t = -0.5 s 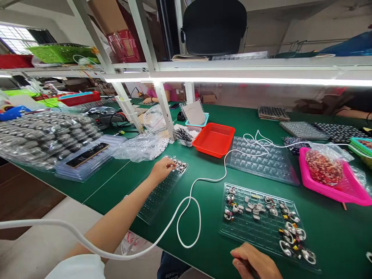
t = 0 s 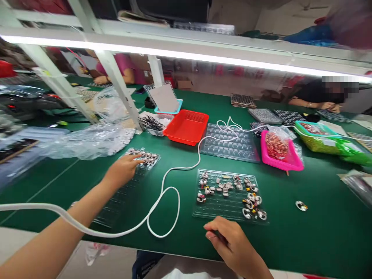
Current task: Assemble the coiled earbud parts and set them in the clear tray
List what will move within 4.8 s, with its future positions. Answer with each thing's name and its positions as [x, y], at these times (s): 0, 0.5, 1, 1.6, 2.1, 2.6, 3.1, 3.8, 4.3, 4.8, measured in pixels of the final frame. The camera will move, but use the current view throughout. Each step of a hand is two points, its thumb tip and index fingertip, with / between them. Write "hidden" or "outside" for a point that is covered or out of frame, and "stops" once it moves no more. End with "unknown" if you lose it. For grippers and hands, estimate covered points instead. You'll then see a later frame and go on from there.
silver coiled earbud with yellow battery: [205, 176] [205, 176] [207, 176] [210, 179] [214, 220] [209, 223] [206, 220] [203, 214] stops
metal tweezers: [221, 237] [235, 189] [228, 183] [219, 175] [230, 214] [223, 223] stops
left hand: [140, 165]/[146, 165] [176, 257]/[181, 258] [190, 231]/[193, 234] [199, 213]/[203, 204] [210, 226]/[215, 217] [209, 226]/[213, 219] [204, 227]/[215, 216] [208, 213]/[208, 209] [205, 213]/[207, 210] [206, 214]/[208, 212]
right hand: [212, 234]/[207, 235] [233, 188]/[227, 187] [207, 178]/[202, 172] [214, 179]/[212, 178] [218, 218]/[216, 216] [212, 228]/[211, 222] [208, 227]/[204, 210] [208, 225]/[208, 220] [210, 222]/[208, 229] [209, 222]/[209, 221]

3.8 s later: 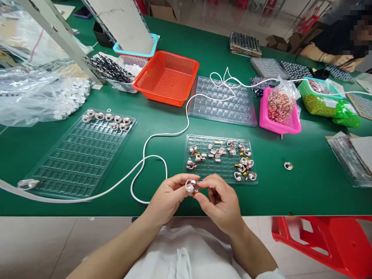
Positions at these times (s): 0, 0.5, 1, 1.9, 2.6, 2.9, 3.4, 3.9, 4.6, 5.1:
metal tweezers: [214, 193] [210, 189] [212, 191] [214, 193] [216, 195] [217, 196] [219, 198] [214, 186] [212, 186] [211, 186]
left hand: [197, 184]/[197, 179] [194, 183]/[196, 179] [195, 184]/[197, 181] [193, 184]/[195, 178] [195, 186]/[196, 178] [192, 186]/[195, 180] [190, 190]/[193, 183] [191, 189]/[197, 185] [192, 185]/[195, 182] [191, 188]/[199, 183]
right hand: [197, 195]/[197, 190] [199, 190]/[197, 197] [198, 191]/[198, 190] [200, 189]/[197, 187] [201, 188]/[196, 184] [200, 193]/[196, 190] [201, 200]/[202, 191] [199, 192]/[200, 190] [197, 190]/[195, 185] [198, 188]/[200, 190]

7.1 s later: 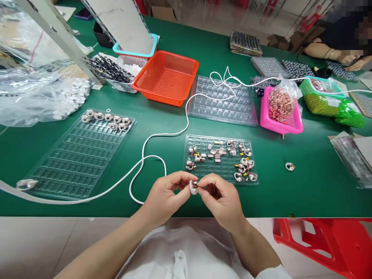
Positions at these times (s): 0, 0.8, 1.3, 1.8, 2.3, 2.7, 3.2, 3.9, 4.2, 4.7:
silver coiled earbud with yellow battery: [194, 187] [191, 192] [190, 187] [192, 195] [197, 182] [195, 183] [192, 184] [190, 182] [192, 184] [191, 189]
metal tweezers: [214, 189] [213, 199] [208, 189] [206, 194] [210, 180] [206, 179] [203, 179] [195, 197] [197, 198] [194, 206]
left hand: [195, 185]/[198, 184] [197, 197]/[195, 192] [198, 188]/[195, 185] [199, 199]/[193, 190] [197, 186]/[199, 180] [190, 189]/[195, 188] [189, 188]/[193, 185] [189, 187]/[191, 185] [190, 191]/[191, 188] [190, 192]/[191, 191]
right hand: [200, 189]/[198, 190] [199, 196]/[192, 195] [196, 188]/[190, 189] [199, 198]/[196, 200] [197, 183]/[201, 187] [193, 184]/[198, 187] [193, 185]/[197, 187] [198, 191]/[189, 192] [198, 194]/[190, 195] [198, 200]/[186, 197]

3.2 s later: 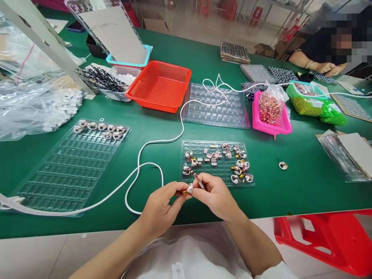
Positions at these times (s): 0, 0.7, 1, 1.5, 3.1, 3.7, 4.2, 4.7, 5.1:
silver coiled earbud with yellow battery: [189, 189] [188, 187] [189, 190] [189, 194] [185, 191] [185, 189] [183, 189] [181, 190] [181, 193]
metal tweezers: [200, 183] [193, 202] [194, 203] [192, 211] [235, 207] [217, 207] [215, 204] [213, 202] [214, 215]
left hand: [186, 193]/[191, 190] [187, 192]/[188, 190] [188, 196]/[189, 193] [188, 198]/[189, 196] [187, 187]/[188, 186] [187, 186]/[186, 183] unknown
right hand: [191, 190]/[195, 192] [196, 196]/[186, 198] [195, 199]/[187, 200] [196, 205]/[184, 203] [222, 206]/[216, 201] [207, 203]/[203, 199] unknown

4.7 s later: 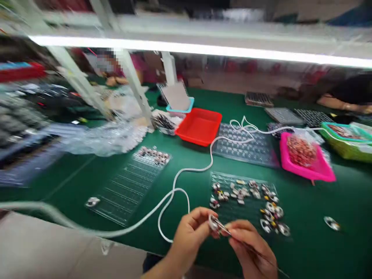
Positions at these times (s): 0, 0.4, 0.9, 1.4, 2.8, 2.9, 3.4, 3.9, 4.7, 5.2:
silver coiled earbud with yellow battery: [214, 224] [214, 227] [215, 223] [215, 224] [215, 225] [216, 227] [218, 231] [217, 228] [224, 227] [221, 226]
metal tweezers: [247, 246] [249, 262] [249, 259] [251, 250] [253, 242] [252, 241] [248, 229] [259, 233] [247, 234] [240, 225]
left hand: [221, 223]/[218, 221] [218, 223]/[218, 221] [219, 222]/[217, 219] [218, 221]/[217, 219] [214, 224]/[218, 216] [214, 224]/[218, 217] [217, 225]/[221, 227] [216, 223]/[220, 231] [228, 224]/[227, 226] [225, 223]/[226, 221]
right hand: [236, 243]/[234, 240] [234, 255]/[230, 248] [234, 252]/[233, 241] [235, 245]/[235, 234] [236, 241]/[236, 232] [235, 241]/[236, 232] [240, 229]/[240, 227] [249, 232]/[244, 232] [226, 233]/[225, 229] [223, 228]/[226, 231]

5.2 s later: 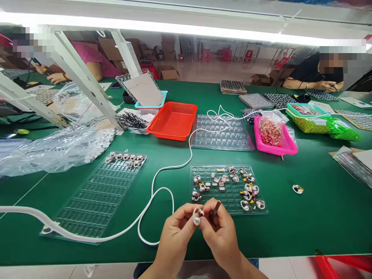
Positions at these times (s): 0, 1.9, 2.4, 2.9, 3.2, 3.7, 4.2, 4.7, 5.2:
silver coiled earbud with yellow battery: [198, 216] hidden hidden [190, 208] [196, 208] [200, 213] [203, 216] [207, 222] [206, 224]
metal tweezers: [216, 210] hidden hidden [224, 202] [226, 213] [219, 214] [220, 212] stops

